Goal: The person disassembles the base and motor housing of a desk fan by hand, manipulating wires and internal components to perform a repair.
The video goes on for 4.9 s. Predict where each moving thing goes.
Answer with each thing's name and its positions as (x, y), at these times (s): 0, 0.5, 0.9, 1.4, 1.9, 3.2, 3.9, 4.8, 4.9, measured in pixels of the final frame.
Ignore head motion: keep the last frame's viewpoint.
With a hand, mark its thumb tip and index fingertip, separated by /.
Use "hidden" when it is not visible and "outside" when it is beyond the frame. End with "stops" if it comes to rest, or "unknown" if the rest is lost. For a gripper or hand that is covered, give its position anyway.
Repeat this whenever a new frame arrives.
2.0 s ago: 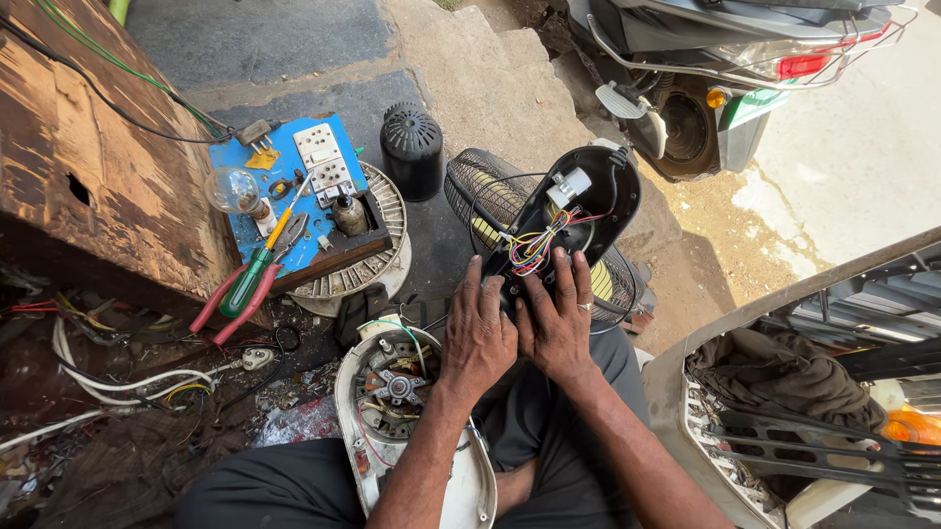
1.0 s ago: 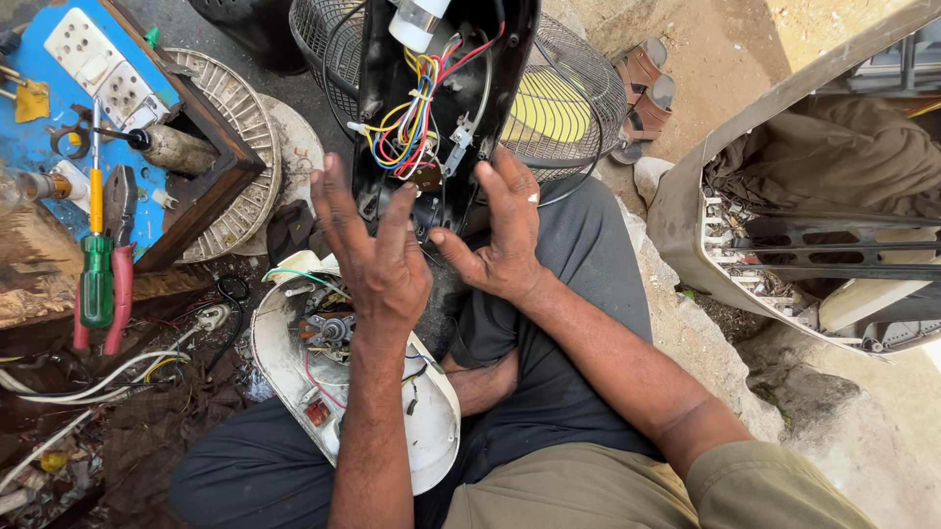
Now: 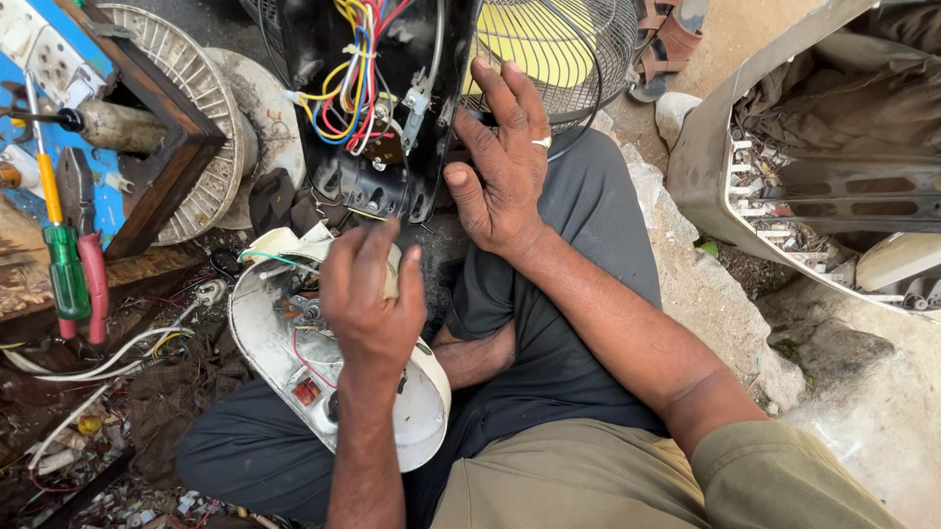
small thin screwdriver: hidden hidden hidden hidden (410, 259) (391, 233) (310, 225) (306, 211) (309, 209)
left hand: (412, 251)/(391, 222) (416, 237)/(414, 219) (341, 259)/(335, 245) (323, 347)/(307, 335) (336, 347)/(316, 330) (393, 259)/(380, 245) (314, 247)/(300, 241) (306, 218)/(290, 221) (307, 216)/(290, 225)
right hand: (449, 166)/(451, 114) (446, 172)/(451, 126) (454, 173)/(477, 117) (418, 257)/(417, 234) (427, 267)/(423, 267) (434, 254)/(401, 208) (435, 254)/(399, 201) (438, 254)/(401, 209) (438, 255)/(401, 210)

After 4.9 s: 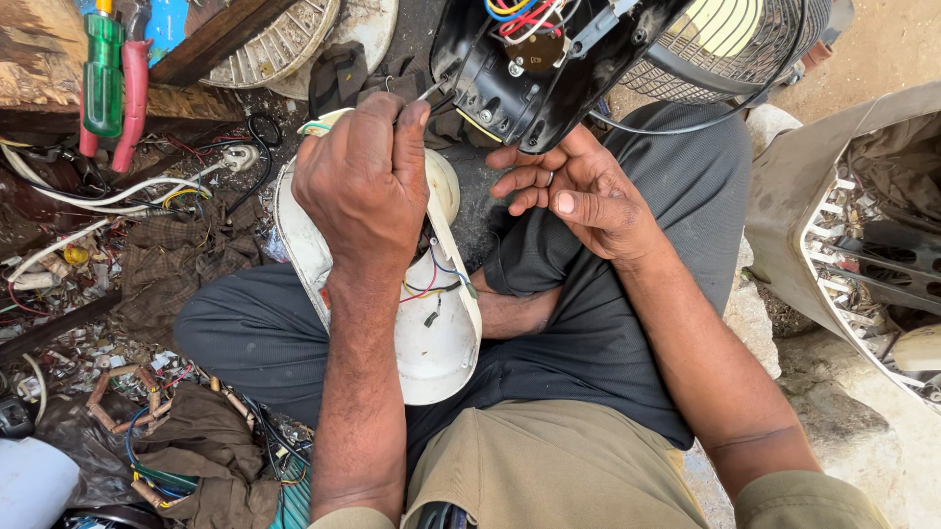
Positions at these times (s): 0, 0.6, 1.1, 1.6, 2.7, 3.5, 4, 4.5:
small thin screwdriver: (425, 96) (474, 65) outside outside outside outside (641, 71) (595, 72)
left hand: (420, 103)/(396, 108) (425, 79)/(441, 22) outside outside outside outside (619, 103)/(607, 78) (601, 98)/(567, 90)
right hand: (558, 202)/(519, 131) (566, 205)/(524, 114) (567, 211)/(527, 119) (565, 211)/(524, 126) (567, 216)/(521, 127) (571, 216)/(523, 125) (574, 209)/(525, 121) (565, 205)/(523, 123)

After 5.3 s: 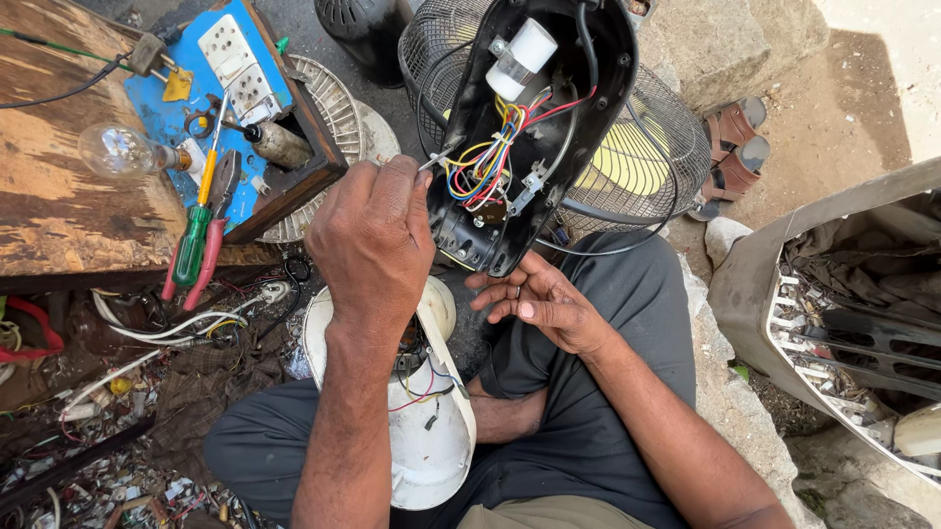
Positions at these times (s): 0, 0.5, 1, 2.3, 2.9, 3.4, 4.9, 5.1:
small thin screwdriver: (432, 162) (430, 162) (428, 163) (433, 161) (406, 196) (431, 259) (487, 272) hidden
left hand: (426, 176)/(412, 165) (425, 180)/(408, 166) (424, 177)/(407, 165) (426, 176)/(410, 170) (398, 203)/(384, 213) (420, 261)/(413, 263) (491, 289)/(483, 279) (497, 287)/(492, 272)
right hand: (522, 310)/(486, 252) (520, 310)/(485, 252) (521, 311)/(485, 251) (523, 311)/(487, 255) (526, 309)/(490, 253) (524, 305)/(490, 254) (534, 297)/(501, 244) (535, 297)/(500, 241)

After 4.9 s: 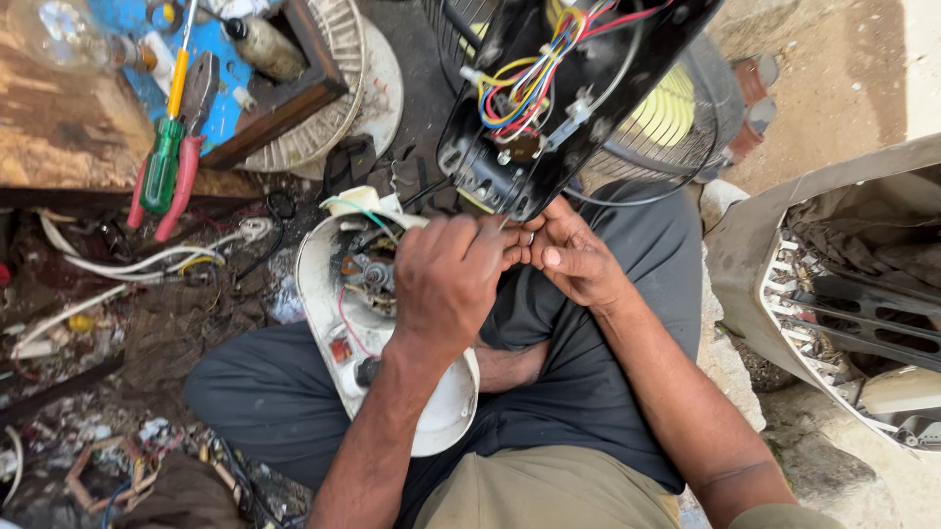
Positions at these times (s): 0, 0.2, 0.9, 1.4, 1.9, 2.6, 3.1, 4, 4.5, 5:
small thin screwdriver: (501, 223) hidden hidden hidden hidden hidden hidden hidden hidden (443, 176)
left hand: (503, 243)/(496, 232) (510, 241)/(508, 223) (519, 236)/(514, 239) (521, 224)/(511, 233) (510, 243)/(501, 248) (517, 226)/(511, 219) (525, 232)/(516, 235) (424, 196)/(426, 183) (426, 201)/(429, 195) (428, 209)/(429, 194)

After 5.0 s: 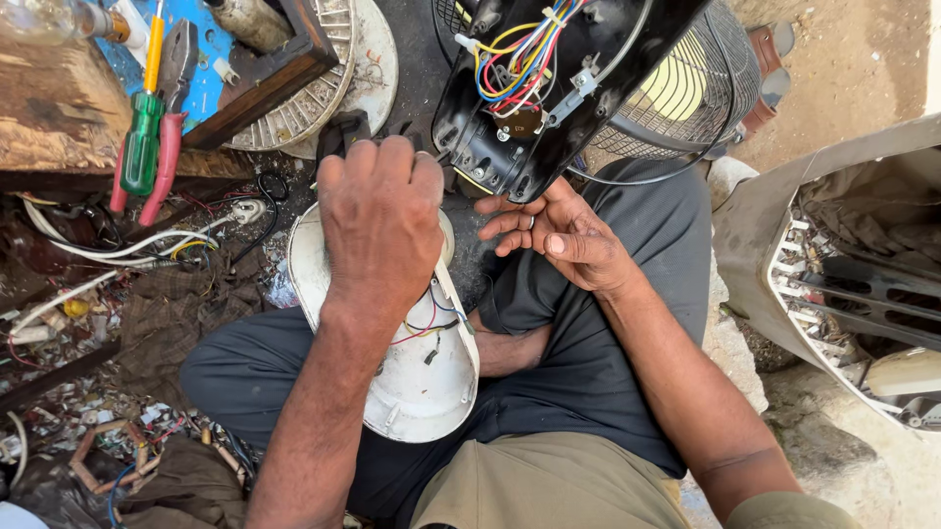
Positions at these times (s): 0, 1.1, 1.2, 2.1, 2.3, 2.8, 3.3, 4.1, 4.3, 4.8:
small thin screwdriver: (440, 156) hidden hidden hidden hidden hidden hidden hidden hidden (414, 138)
left hand: (425, 190)/(426, 174) (411, 180)/(410, 180) (409, 173)/(410, 168) (410, 174)/(409, 155) (415, 179)/(418, 180) (414, 180)/(420, 171) (404, 166)/(406, 147) (433, 153)/(419, 165) (397, 167)/(394, 174) (396, 178)/(406, 125)
right hand: (552, 241)/(504, 165) (551, 245)/(501, 168) (552, 243)/(502, 163) (549, 241)/(502, 165) (550, 240)/(502, 164) (547, 240)/(500, 164) (553, 242)/(503, 163) (552, 240)/(505, 162) (556, 241)/(507, 165) (527, 249)/(483, 192)

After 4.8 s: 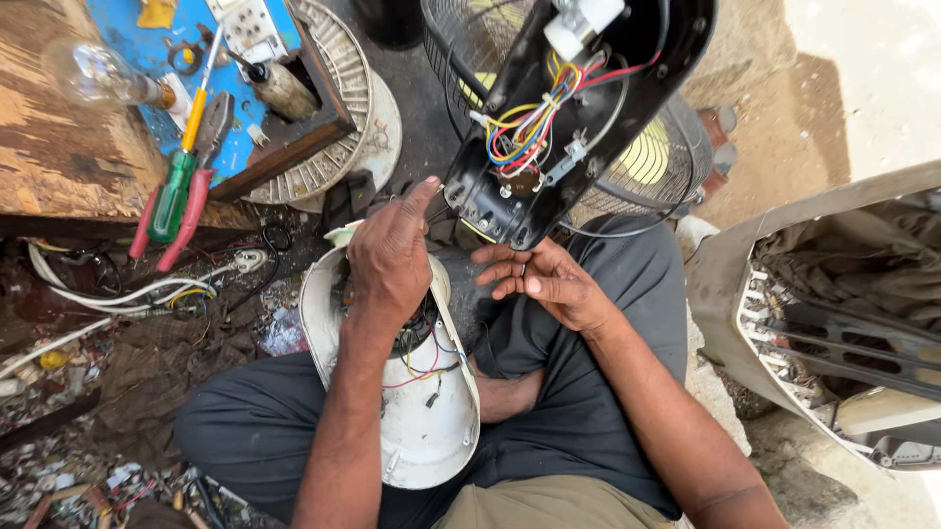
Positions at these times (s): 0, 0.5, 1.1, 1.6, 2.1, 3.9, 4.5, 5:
small thin screwdriver: (437, 187) (421, 194) (429, 215) (428, 207) (424, 212) (405, 208) (411, 196) (407, 216)
left hand: (418, 219)/(432, 175) (410, 223)/(413, 186) (418, 227)/(424, 203) (422, 220)/(425, 196) (423, 219)/(422, 200) (406, 214)/(401, 197) (413, 206)/(410, 189) (409, 224)/(407, 211)
right hand: (531, 282)/(490, 236) (507, 291)/(480, 244) (491, 293)/(476, 240) (508, 290)/(482, 244) (507, 294)/(476, 250) (445, 324)/(432, 305) unknown

